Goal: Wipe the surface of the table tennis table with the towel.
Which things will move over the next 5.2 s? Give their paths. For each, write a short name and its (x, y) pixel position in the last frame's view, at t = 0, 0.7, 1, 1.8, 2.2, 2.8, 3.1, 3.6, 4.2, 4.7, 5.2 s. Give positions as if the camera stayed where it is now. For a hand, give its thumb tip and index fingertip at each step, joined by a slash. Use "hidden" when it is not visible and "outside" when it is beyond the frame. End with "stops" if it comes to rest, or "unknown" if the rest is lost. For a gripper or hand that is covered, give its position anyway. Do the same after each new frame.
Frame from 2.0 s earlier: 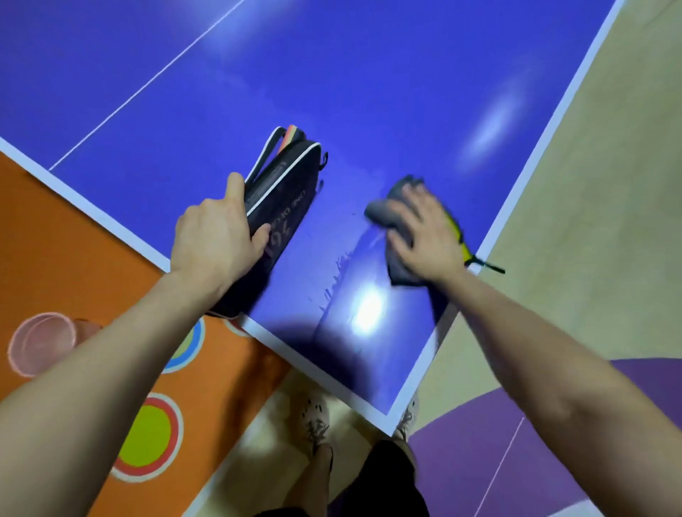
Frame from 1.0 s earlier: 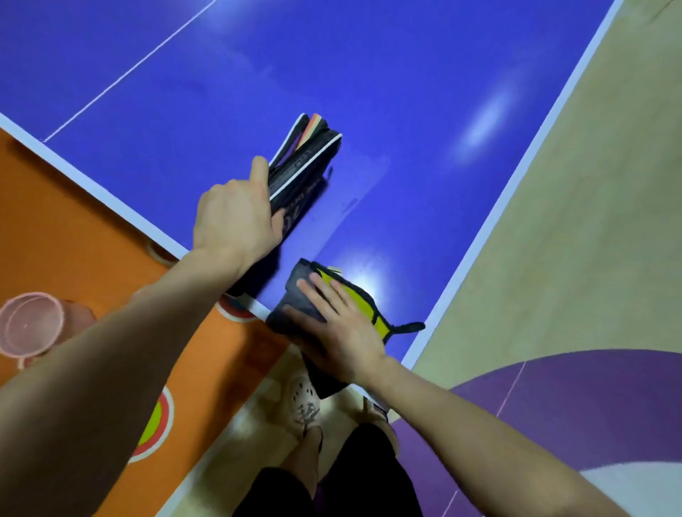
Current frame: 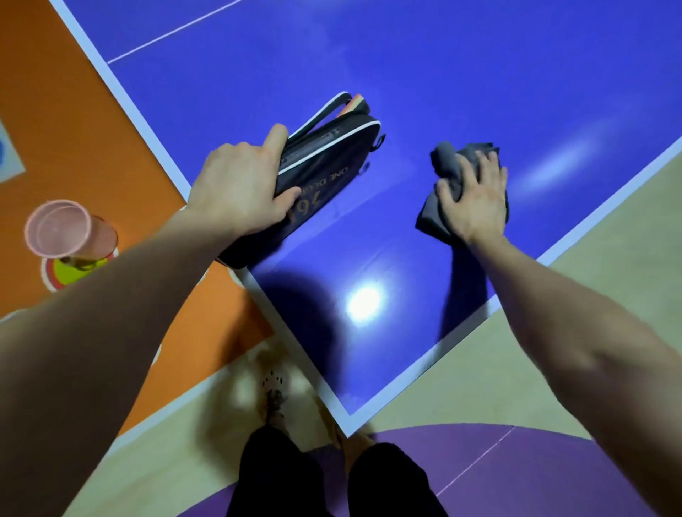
gray and yellow towel: (462, 192) (436, 318) (294, 306) (481, 246) (388, 288) (392, 265) (477, 169) (408, 257) (392, 215) (444, 312) (332, 352)
black table tennis paddle case: (304, 181) (306, 186) (302, 186) (308, 189) (296, 186) (272, 137) (300, 95) (325, 134) (319, 138) (318, 135) (235, 154)
left hand: (297, 186)/(270, 153) (300, 185)/(279, 144) (300, 185)/(284, 138) (296, 193)/(273, 165) (292, 189)/(268, 156) (273, 130)/(250, 87) (296, 91)/(274, 44) (304, 144)/(296, 108) (304, 133)/(296, 92) (307, 135)/(296, 93) (223, 151)/(205, 109)
right hand: (443, 182)/(458, 161) (420, 300)/(441, 283) (270, 292)/(293, 270) (467, 222)/(492, 213) (376, 270)/(387, 248) (448, 232)/(446, 227) (523, 251)/(503, 197) (404, 230)/(432, 223) (366, 190)/(397, 167) (431, 280)/(469, 274) (320, 320)/(355, 306)

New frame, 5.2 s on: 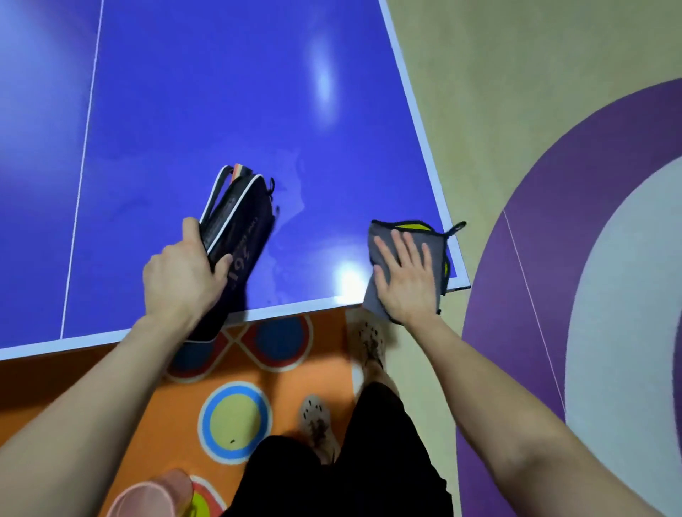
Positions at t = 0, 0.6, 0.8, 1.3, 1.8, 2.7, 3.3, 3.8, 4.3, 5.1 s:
gray and yellow towel: (406, 269) (497, 259) (523, 230) (537, 206) (412, 207) (284, 135) (259, 142) (248, 260) (207, 213) (112, 271)
black table tennis paddle case: (231, 250) (321, 192) (364, 212) (402, 225) stops
left hand: (226, 256)/(192, 246) (327, 213)/(308, 192) (385, 215)/(373, 181) (442, 221)/(419, 206) (298, 262)/(286, 253) (190, 234)/(180, 214) (188, 231)/(177, 210) (182, 229)/(177, 207) (161, 233)/(164, 218) (50, 238)/(49, 219)
right hand: (379, 267)/(382, 237) (498, 226)/(487, 222) (526, 200)/(511, 195) (526, 185)/(512, 180) (381, 192)/(386, 188) (254, 139)/(264, 116) (229, 148)/(234, 123) (227, 273)/(216, 244) (182, 218)/(179, 193) (90, 281)/(86, 249)

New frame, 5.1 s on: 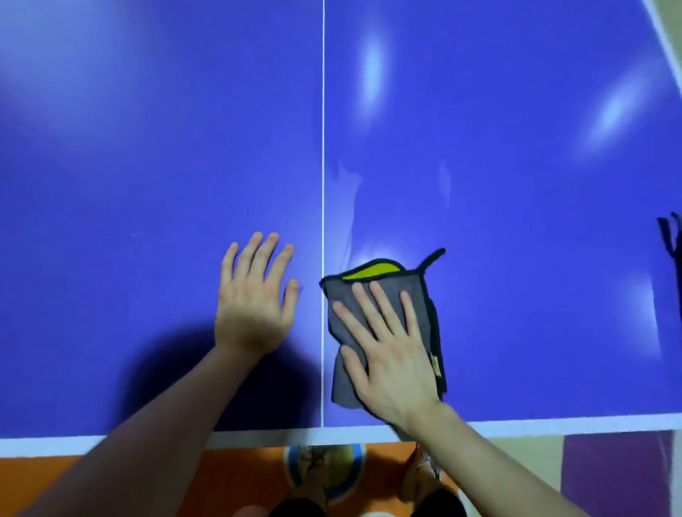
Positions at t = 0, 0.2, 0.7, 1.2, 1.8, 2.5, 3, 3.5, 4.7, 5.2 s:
gray and yellow towel: (382, 336) (364, 229) (351, 309) (489, 194) (498, 236) (586, 355) (417, 379) (472, 407) (338, 267) (300, 404)
left hand: (289, 273)/(281, 244) (288, 274)/(280, 243) (282, 273)/(281, 244) (280, 275)/(275, 243) (276, 274)/(272, 241) (281, 273)/(281, 241) (322, 404)/(307, 379) (330, 423)/(332, 401) (80, 394)/(83, 369) (105, 409)/(105, 386)
right hand: (346, 342)/(340, 298) (327, 227)/(325, 192) (317, 318)/(312, 278) (462, 190)/(468, 163) (476, 233)/(476, 200) (555, 342)/(565, 311) (392, 398)/(384, 354) (439, 413)/(443, 368) (300, 253)/(318, 220) (264, 410)/(260, 365)

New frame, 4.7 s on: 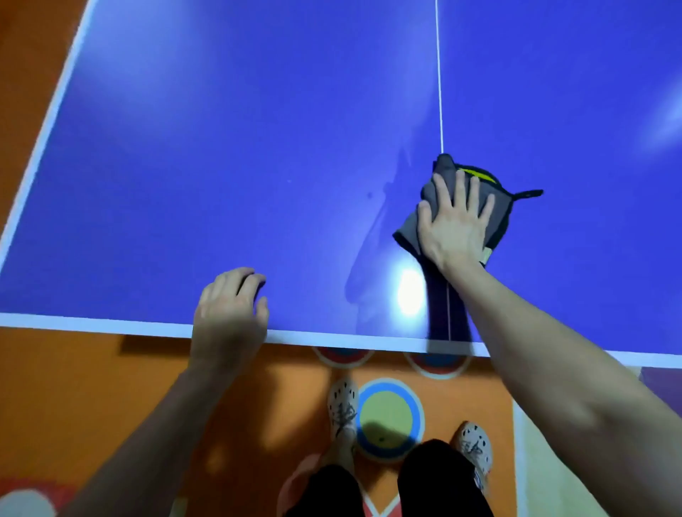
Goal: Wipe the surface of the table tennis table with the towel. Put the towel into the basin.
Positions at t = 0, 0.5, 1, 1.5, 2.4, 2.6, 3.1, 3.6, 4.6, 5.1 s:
gray and yellow towel: (456, 215) (428, 323) (358, 322) outside (602, 416) outside outside outside outside outside
left hand: (256, 299)/(254, 283) (280, 310)/(275, 294) (266, 328)/(261, 311) (452, 315)/(442, 299) (619, 500)/(565, 460) outside outside outside outside outside
right hand: (425, 201)/(438, 175) (398, 325)/(394, 289) (325, 326)/(328, 289) (652, 336)/(647, 304) (584, 381)/(565, 368) (523, 487)/(511, 467) outside outside outside outside

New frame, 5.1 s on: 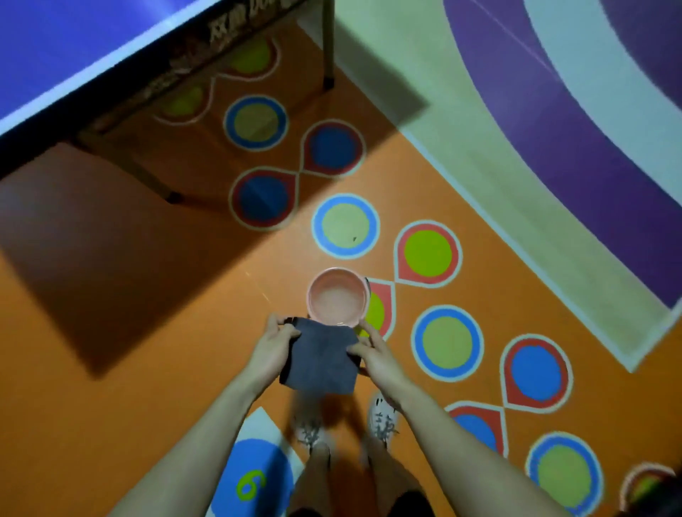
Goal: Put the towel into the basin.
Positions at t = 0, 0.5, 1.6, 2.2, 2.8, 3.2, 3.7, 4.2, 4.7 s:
gray and yellow towel: (320, 357) (328, 330) (319, 328) (321, 326) (330, 349) (370, 429) outside outside outside
pink plastic basin: (338, 297) (338, 297) (338, 297) (338, 298) (344, 315) (389, 385) outside outside outside
left hand: (292, 330)/(291, 329) (311, 313)/(306, 308) (313, 303)/(307, 284) (313, 303)/(301, 286) (313, 333)/(314, 311) (351, 404)/(352, 361) unknown
right hand: (350, 351)/(354, 325) (343, 329)/(349, 332) (349, 323)/(375, 315) (334, 327)/(351, 333) (345, 346)/(358, 333) (391, 429)/(417, 406) outside outside outside

